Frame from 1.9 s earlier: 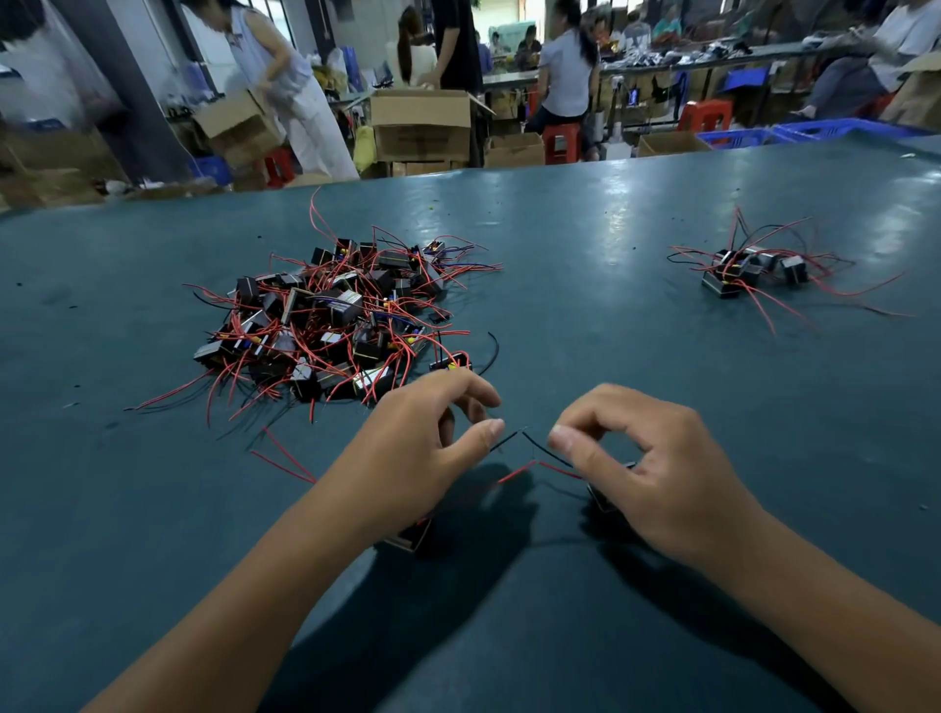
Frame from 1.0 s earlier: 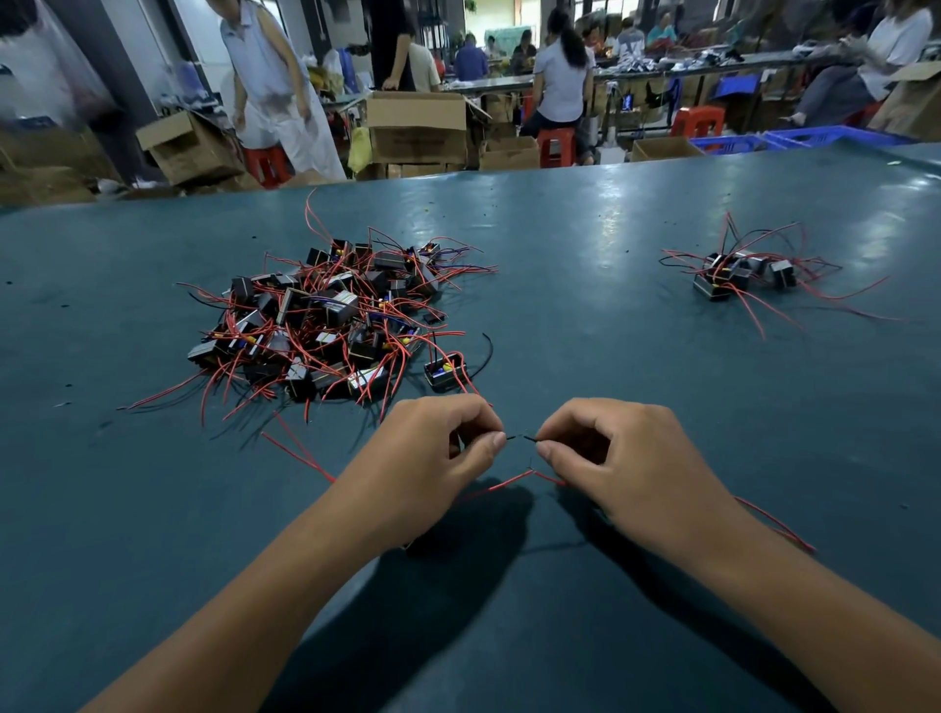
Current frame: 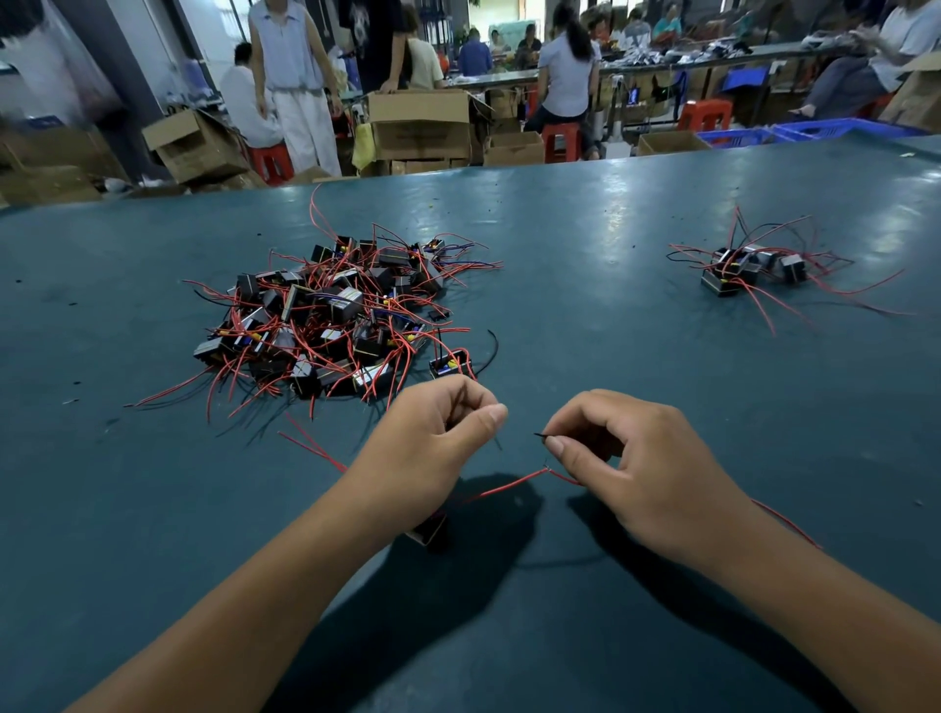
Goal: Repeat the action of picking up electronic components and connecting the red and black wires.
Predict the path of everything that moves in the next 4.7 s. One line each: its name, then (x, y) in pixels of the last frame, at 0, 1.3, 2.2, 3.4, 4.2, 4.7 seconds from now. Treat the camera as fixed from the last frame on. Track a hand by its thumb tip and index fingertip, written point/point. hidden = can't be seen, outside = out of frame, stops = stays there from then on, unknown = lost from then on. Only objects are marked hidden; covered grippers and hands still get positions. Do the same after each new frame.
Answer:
left hand: (499, 406)/(491, 427) (525, 428)/(511, 445) (530, 430)/(525, 444) (542, 433)/(536, 448) (552, 429)/(545, 436) (539, 411)/(533, 415)
right hand: (552, 439)/(552, 449) (543, 443)/(550, 453) (555, 419)/(553, 430) (546, 421)/(546, 427) (549, 420)/(553, 432) (541, 435)/(552, 447)

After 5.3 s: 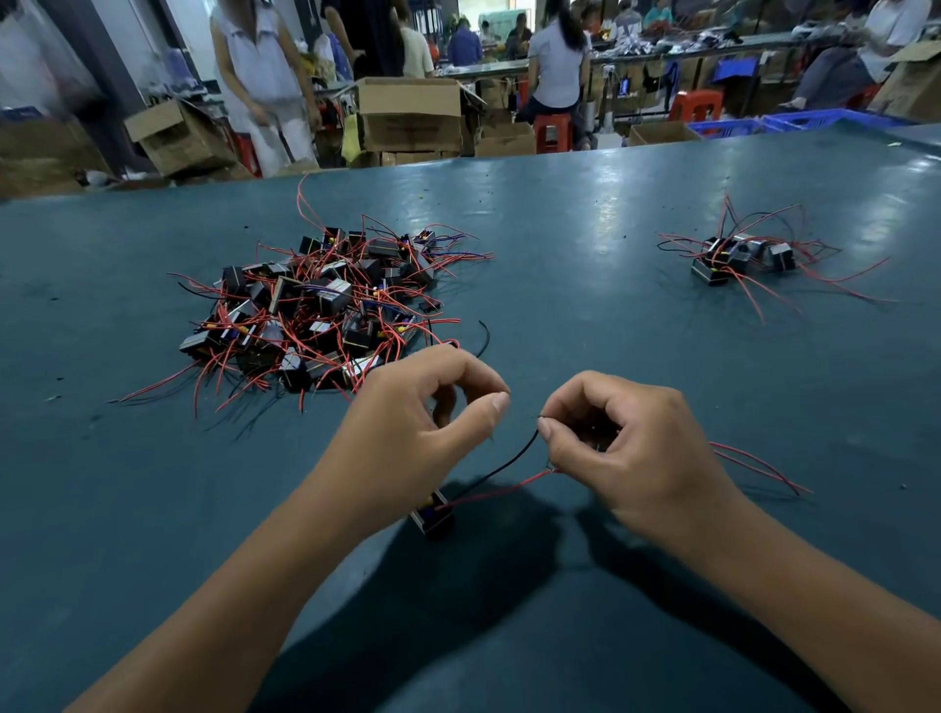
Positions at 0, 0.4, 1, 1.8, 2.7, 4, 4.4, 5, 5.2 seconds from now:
left hand: (502, 393)/(502, 410) (525, 424)/(540, 420) (529, 421)/(523, 421) (505, 421)/(516, 409) (526, 416)/(523, 456) (512, 413)/(515, 430) (528, 432)/(527, 413) (523, 418)/(520, 420) (513, 407)/(513, 406)
right hand: (537, 426)/(551, 437) (544, 418)/(552, 431) (538, 448)/(545, 457) stops

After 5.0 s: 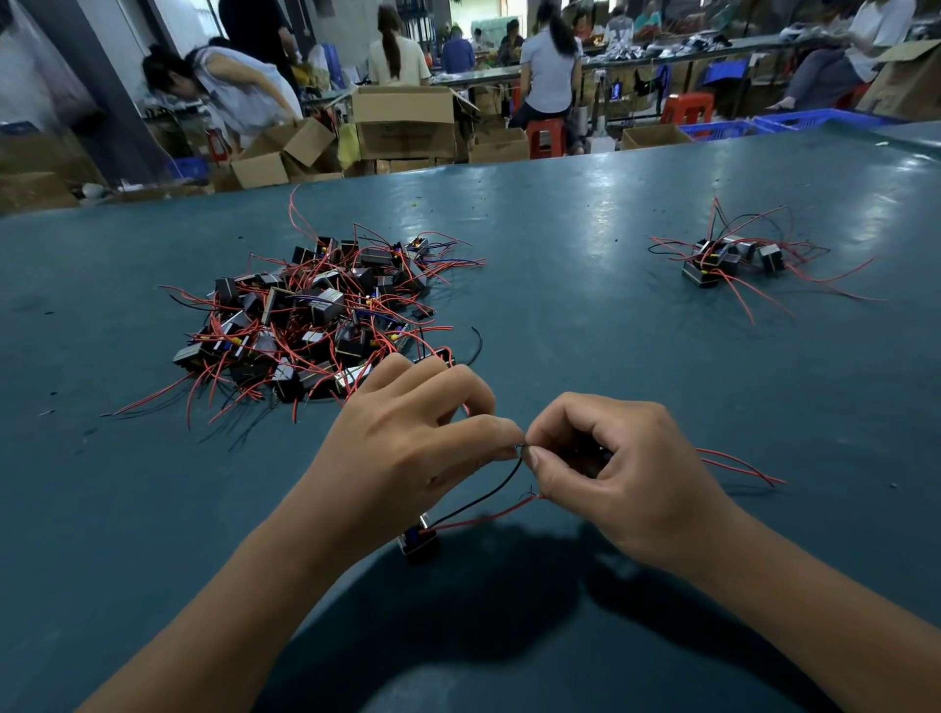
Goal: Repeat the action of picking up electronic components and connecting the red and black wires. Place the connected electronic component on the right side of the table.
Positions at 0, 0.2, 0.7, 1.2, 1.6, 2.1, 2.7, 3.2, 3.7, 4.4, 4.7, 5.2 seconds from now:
black module with red and black wires: (416, 538) (419, 537) (423, 535) (427, 534) (430, 533) (432, 527) (417, 510) (505, 432) (528, 420) (708, 283) stops
black module with red and black wires: hidden hidden hidden hidden hidden (613, 463) (617, 476) (549, 431) (553, 419) (701, 227) stops
left hand: (512, 425)/(509, 426) (502, 414)/(502, 413) (524, 434)/(518, 456) (515, 434)/(516, 461) (522, 438)/(516, 451) (528, 461)/(512, 463) (433, 541)/(445, 481) (515, 414)/(510, 422) (551, 456)/(515, 419) (489, 431)/(489, 431) (469, 416)/(472, 423) (430, 391)/(432, 392)
right hand: (527, 453)/(538, 464) (529, 448)/(539, 458) (526, 450)/(532, 456) (529, 447)/(539, 456) (538, 426)/(548, 438) (549, 443)/(555, 437) (612, 503)/(583, 447) (535, 419)/(544, 406) (518, 454)/(520, 429) (615, 232)/(631, 200) (455, 330)/(459, 317) (423, 380)/(421, 345)

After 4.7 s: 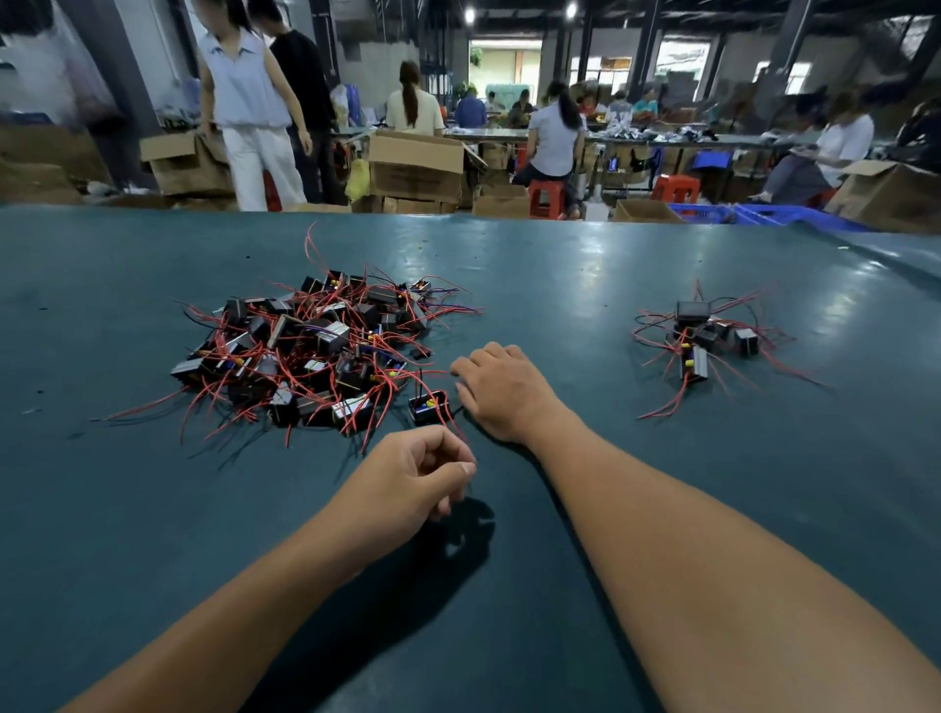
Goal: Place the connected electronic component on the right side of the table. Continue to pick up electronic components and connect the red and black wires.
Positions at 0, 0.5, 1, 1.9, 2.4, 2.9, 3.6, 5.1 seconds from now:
black module with yellow part and red wires: (429, 409) (428, 413) (498, 445) (513, 459) (499, 458) (490, 459) (497, 485) (493, 527)
left hand: (468, 463)/(470, 470) (432, 435)/(435, 437) (437, 427)/(445, 416) (496, 471)/(498, 435) (494, 478)/(497, 446) (488, 478)/(490, 445) (498, 503)/(496, 458) (498, 481)/(498, 487)
right hand: (457, 376)/(461, 364) (422, 422)/(422, 387) (489, 453)/(515, 438) (506, 452)/(503, 448) (545, 424)/(539, 433) (546, 416)/(554, 423) (504, 488)/(505, 477) (498, 486)/(518, 491)

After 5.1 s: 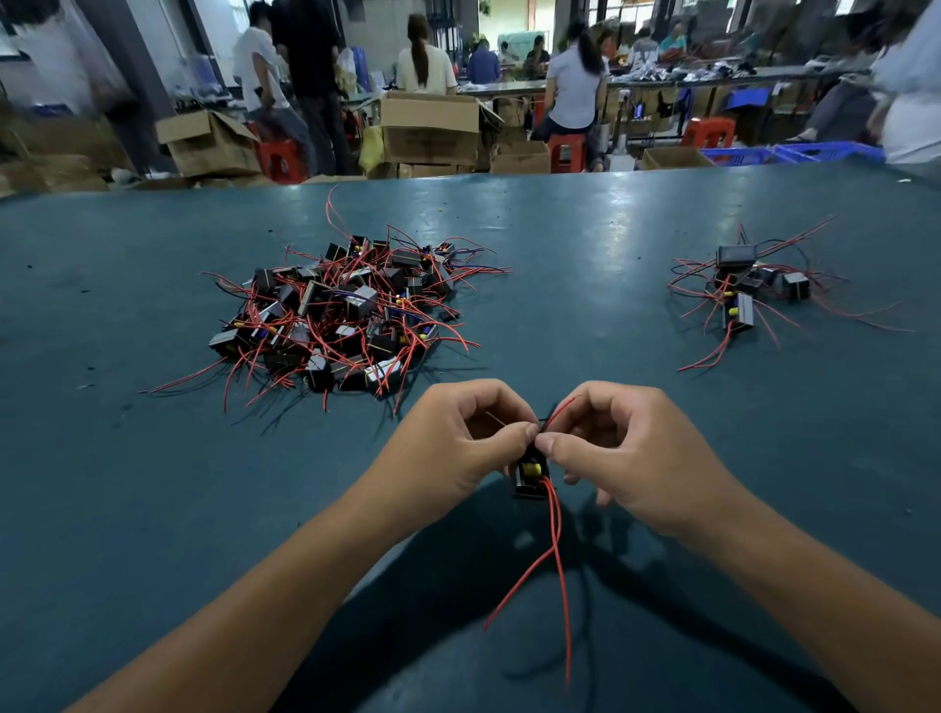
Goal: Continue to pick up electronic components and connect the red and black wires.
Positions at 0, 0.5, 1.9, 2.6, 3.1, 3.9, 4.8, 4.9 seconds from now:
black module with yellow part and red wires: (531, 470) (538, 459) (507, 461) (482, 474) (485, 479) (474, 477) (462, 484) (458, 483)
left hand: (533, 429)/(533, 435) (535, 417)/(538, 425) (524, 461)/(530, 446) (498, 453)/(506, 439) (526, 455)/(523, 457) (522, 454)/(511, 466) (512, 448)/(500, 464) (508, 445)/(496, 461)
right hand: (534, 433)/(554, 439) (556, 425)/(559, 437) (553, 421)/(563, 437) (535, 446)/(546, 466) (540, 442)/(554, 454) (540, 438)/(554, 452) (532, 444)/(547, 459) (529, 445)/(544, 461)

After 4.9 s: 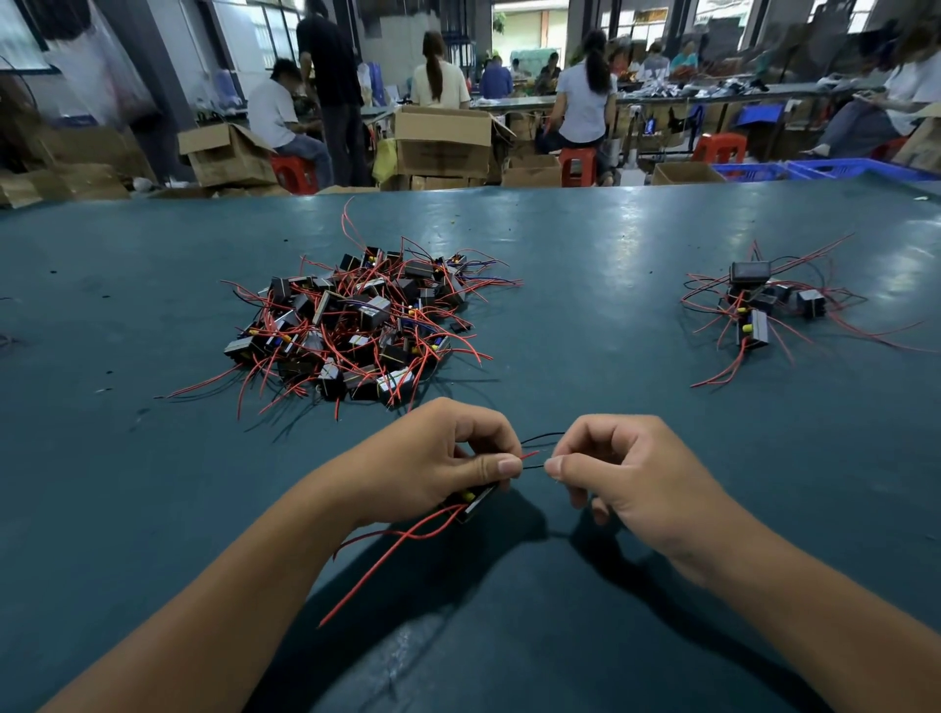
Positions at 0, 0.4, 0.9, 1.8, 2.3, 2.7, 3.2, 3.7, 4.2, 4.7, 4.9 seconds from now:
black module with blue and brown wires: hidden hidden hidden (326, 258) (520, 344) (510, 388) (536, 411) (586, 414) (586, 448) (589, 437) (598, 422)
left hand: (522, 461)/(510, 477) (514, 461)/(502, 477) (492, 402)/(503, 388) (323, 263)/(309, 271) (527, 343)/(533, 333) (507, 375)/(526, 366) (537, 408)/(538, 371) (500, 362)/(515, 366) (537, 425)/(520, 419) (511, 420)/(516, 422) (503, 382)/(512, 415)
right hand: (544, 462)/(559, 478) (540, 464)/(555, 480) (560, 421)/(567, 455) (552, 425)/(559, 465) (566, 413)/(568, 447) (565, 414)/(564, 444) (574, 415)/(570, 407) (579, 434)/(586, 402) (576, 461)/(587, 439) (586, 449)/(590, 428) (598, 437)/(602, 414)

